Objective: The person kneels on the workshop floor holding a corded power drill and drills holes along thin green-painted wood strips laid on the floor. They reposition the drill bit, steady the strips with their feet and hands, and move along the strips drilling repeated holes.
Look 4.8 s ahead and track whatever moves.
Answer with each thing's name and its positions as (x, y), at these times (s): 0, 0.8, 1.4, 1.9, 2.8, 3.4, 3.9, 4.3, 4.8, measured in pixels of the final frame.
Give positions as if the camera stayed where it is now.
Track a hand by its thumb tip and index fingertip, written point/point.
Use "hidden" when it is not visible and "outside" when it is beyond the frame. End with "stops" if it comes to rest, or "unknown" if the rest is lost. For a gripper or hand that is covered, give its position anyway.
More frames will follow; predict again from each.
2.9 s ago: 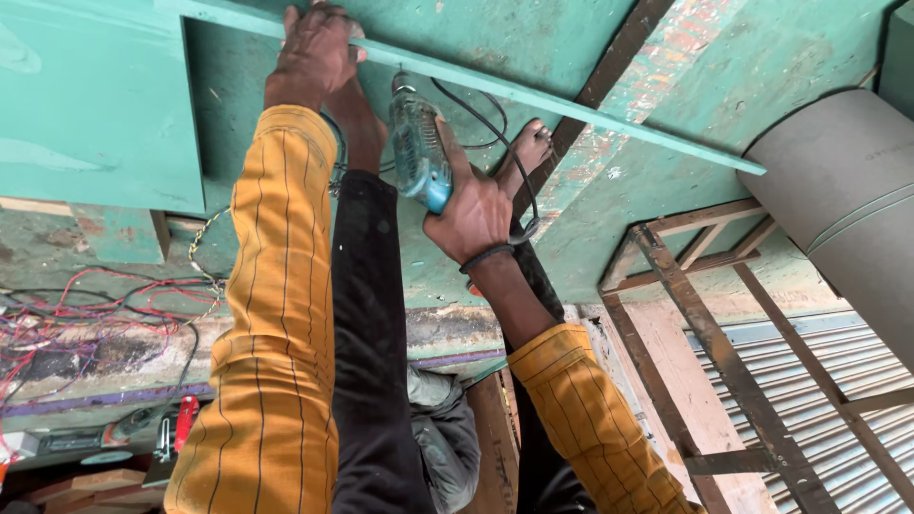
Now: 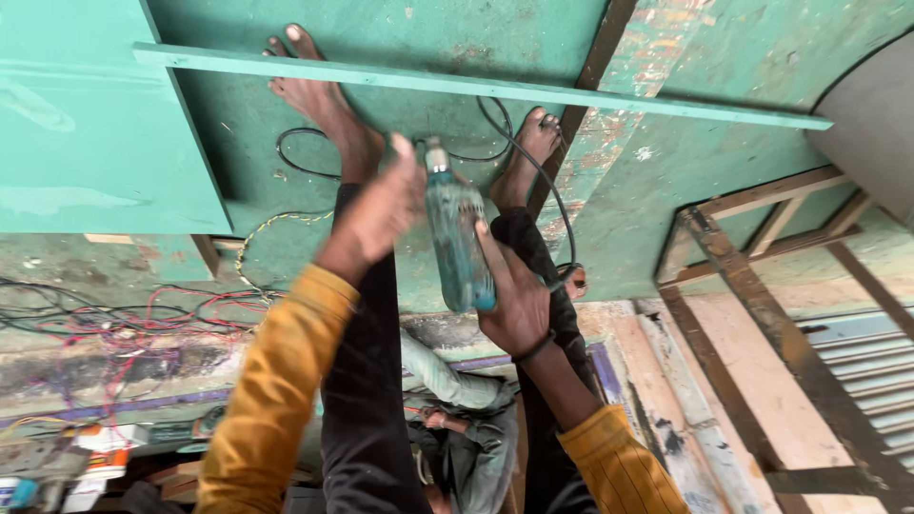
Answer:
teal corded power drill: (460, 240) (468, 318) (570, 352) (401, 292) (148, 91) (296, 144) (471, 207) (509, 240) (646, 372)
thin metal drill bit: hidden (437, 205) (464, 269) (209, 233) outside outside stops
thick silver drill bit: hidden hidden hidden hidden outside outside outside outside (494, 472)
left hand: (407, 142)/(424, 137) (468, 219)/(446, 245) (532, 333)/(512, 316) (323, 230)/(309, 238) (36, 19)/(85, 37) (208, 31)/(245, 48) outside (260, 5)/outside (451, 382)/(477, 360)
right hand: (483, 288)/(484, 223) (486, 356)/(499, 299) (571, 401)/(526, 361) (465, 318)/(389, 318) (157, 129)/(165, 128) (345, 197)/(312, 162) (470, 261)/(472, 225) (504, 291)/(504, 252) (630, 440)/(621, 405)

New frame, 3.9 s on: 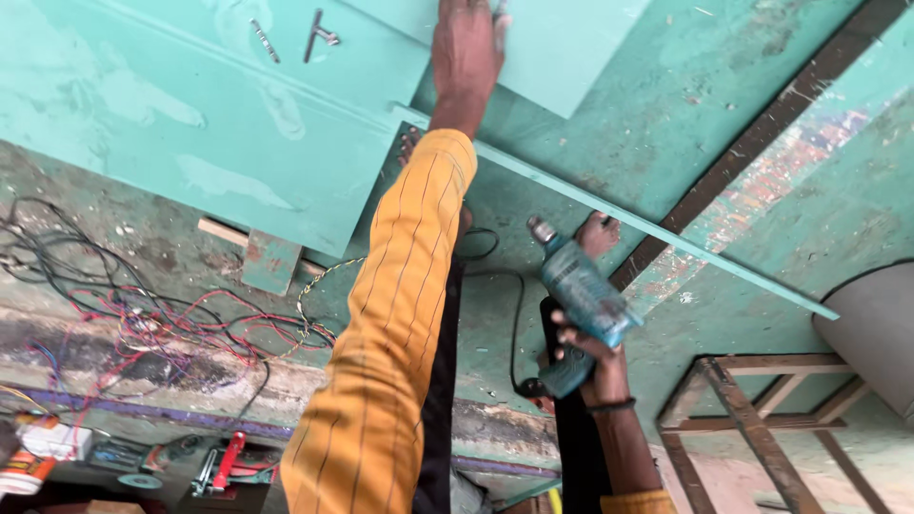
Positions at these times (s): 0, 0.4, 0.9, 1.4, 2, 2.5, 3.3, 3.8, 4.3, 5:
teal corded power drill: (583, 291) (602, 329) (737, 469) outside outside outside (616, 511) (612, 361) (600, 284) (607, 279)
thick silver drill bit: (503, 9) (523, 94) (750, 454) outside outside (677, 500) (649, 354) (640, 270) (635, 224) (637, 223)
left hand: (504, 12)/outside (520, 108)/(511, 101) (684, 390)/(688, 384) outside outside (651, 407)/(631, 467) (608, 312)/(571, 357) (620, 283)/(603, 277) (614, 216)/(608, 235) (623, 211)/(618, 234)
right hand: (574, 336)/(575, 307) (590, 372)/(592, 339) outside/(705, 501) outside outside outside outside/(650, 504) (616, 412)/(657, 356) (598, 324)/(632, 276) (607, 316)/(635, 273)

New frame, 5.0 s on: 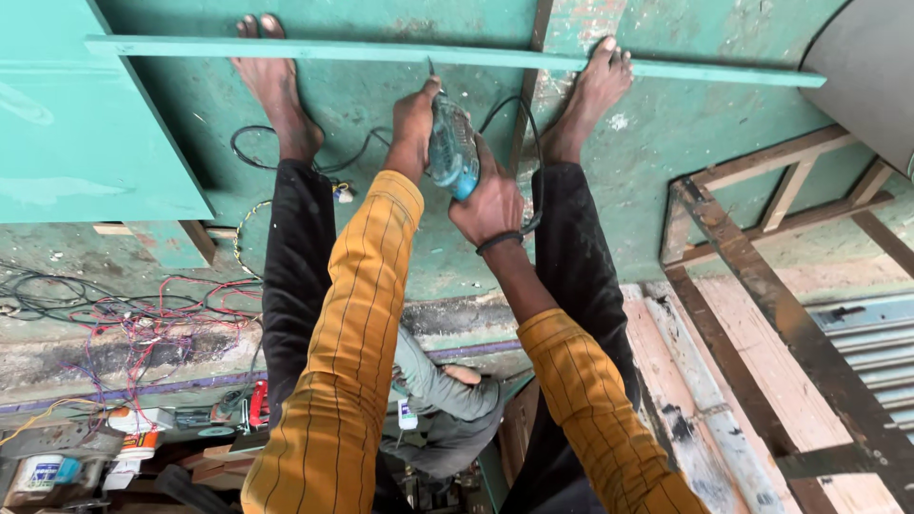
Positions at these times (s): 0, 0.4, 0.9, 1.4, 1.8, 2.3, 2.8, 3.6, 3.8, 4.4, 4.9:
teal corded power drill: (451, 146) (446, 127) (448, 106) (441, 109) (441, 107) (441, 131) (340, 129) (329, 105) (328, 98) stops
thick silver drill bit: (431, 67) (429, 58) (431, 51) (429, 51) (429, 51) (426, 61) (304, 57) (297, 40) stops
left hand: (439, 54)/(451, 85) (475, 128)/(416, 98) (471, 105)/(415, 85) (461, 104)/(409, 87) (460, 102)/(411, 88) (458, 128)/(409, 110) (353, 122)/(307, 108) (350, 98)/(303, 88) (345, 89)/(303, 81) stops
right hand: (464, 189)/(478, 127) (441, 179)/(477, 124) (443, 154)/(478, 106) (433, 167)/(475, 108) (436, 162)/(476, 98) (447, 193)/(475, 122) (364, 192)/(372, 112) (324, 162)/(349, 81) (316, 153)/(340, 66) (318, 147)/(337, 54) (328, 147)/(337, 51)

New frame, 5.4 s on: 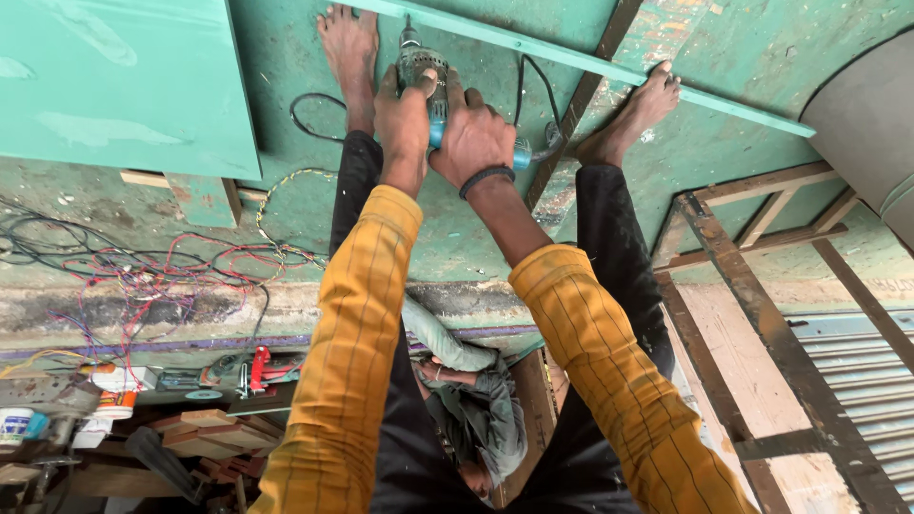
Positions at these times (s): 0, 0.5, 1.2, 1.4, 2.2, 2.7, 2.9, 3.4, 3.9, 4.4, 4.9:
teal corded power drill: (424, 83) (351, 96) (271, 63) (271, 62) (255, 41) (272, 133) (331, 197) (425, 242) (632, 183) (617, 177) (543, 137)
long thin green wood strip: (538, 49) (538, 49) (538, 49) (538, 49) (538, 49) (538, 49) (538, 49) (538, 49) (550, 56) (455, 34) (454, 41)
thick silver drill bit: (408, 20) (323, 22) outside outside (224, 15) (219, 33) (260, 80) (380, 120) (494, 106) (600, 94) (547, 59)
left hand: (431, 74)/(395, 63) (357, 94)/(327, 74) (276, 56)/(240, 47) (276, 58)/(240, 49) (252, 30)/(241, 24) (261, 120)/(242, 101) (295, 93)/(314, 118) (426, 127)/(414, 150) (500, 5)/(478, 42) outside (546, 102)/(536, 107)
right hand: (436, 147)/(453, 52) (375, 166)/(383, 80) (311, 141)/(299, 44) (313, 144)/(304, 48) (281, 107)/(288, 25) (323, 206)/(298, 112) (381, 246)/(352, 167) (458, 282)/(455, 215) (602, 232)/(611, 197) (590, 227)/(597, 208) (534, 181)/(568, 133)

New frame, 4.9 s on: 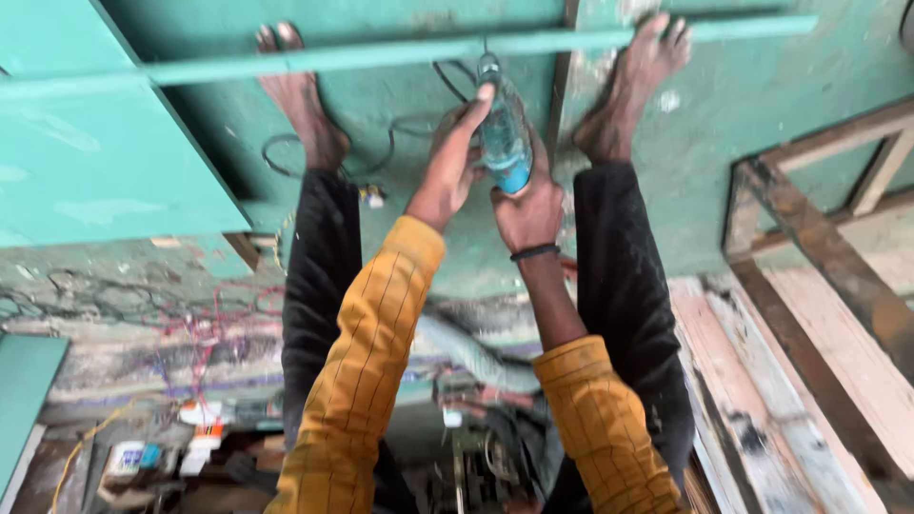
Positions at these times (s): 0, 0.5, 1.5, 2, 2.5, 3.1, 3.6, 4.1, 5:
teal corded power drill: (503, 136) (504, 147) (487, 132) (484, 129) (529, 146) (664, 131) (658, 126) (674, 114) (665, 120)
thick silver drill bit: (486, 44) (475, 58) (473, 51) (472, 48) (509, 47) hidden hidden hidden hidden
left hand: (487, 95)/(494, 102) (488, 107)/(495, 115) (484, 92)/(493, 98) (481, 81)/(492, 85) (534, 115)/(524, 102) (701, 92)/(634, 13) (699, 92)/(632, 16) (741, 46)/outside outside
right hand: (505, 188)/(534, 124) (505, 198)/(531, 135) (483, 177)/(517, 114) (482, 177)/(515, 113) (531, 190)/(562, 130) (630, 173)/(642, 158) (627, 165)/(634, 154) (645, 149)/(649, 138) (631, 164)/(643, 145)

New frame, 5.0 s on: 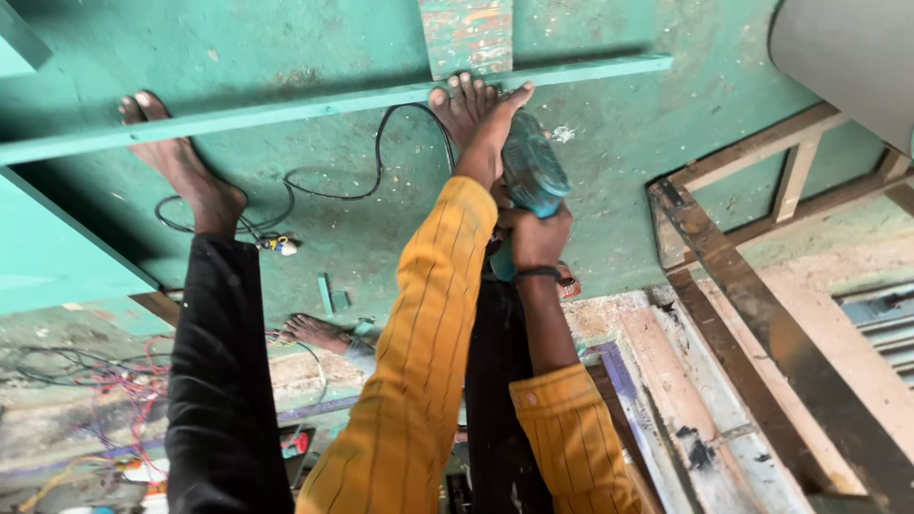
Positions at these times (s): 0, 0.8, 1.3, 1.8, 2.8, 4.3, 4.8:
teal corded power drill: (533, 164) (540, 164) (539, 162) (627, 197) (593, 171) (583, 162) (593, 188)
long thin green wood strip: (243, 117) (243, 117) (243, 117) (243, 117) (143, 134) (139, 126) (139, 126)
thick silver drill bit: hidden hidden hidden (584, 94) (532, 88) (529, 86) (549, 95)
left hand: (545, 42)/(469, 49) (556, 77)/(485, 40) (531, 97)/(440, 63) (480, 98)/(466, 56) (257, 107)/(273, 121) (639, 208)/(606, 173) (599, 160)/(575, 129)
right hand: (508, 208)/(519, 187) (517, 214)/(522, 195) (518, 209)/(531, 191) (606, 256)/(595, 229) (575, 227)/(587, 182) (570, 189)/(561, 190) (575, 240)/(574, 223)

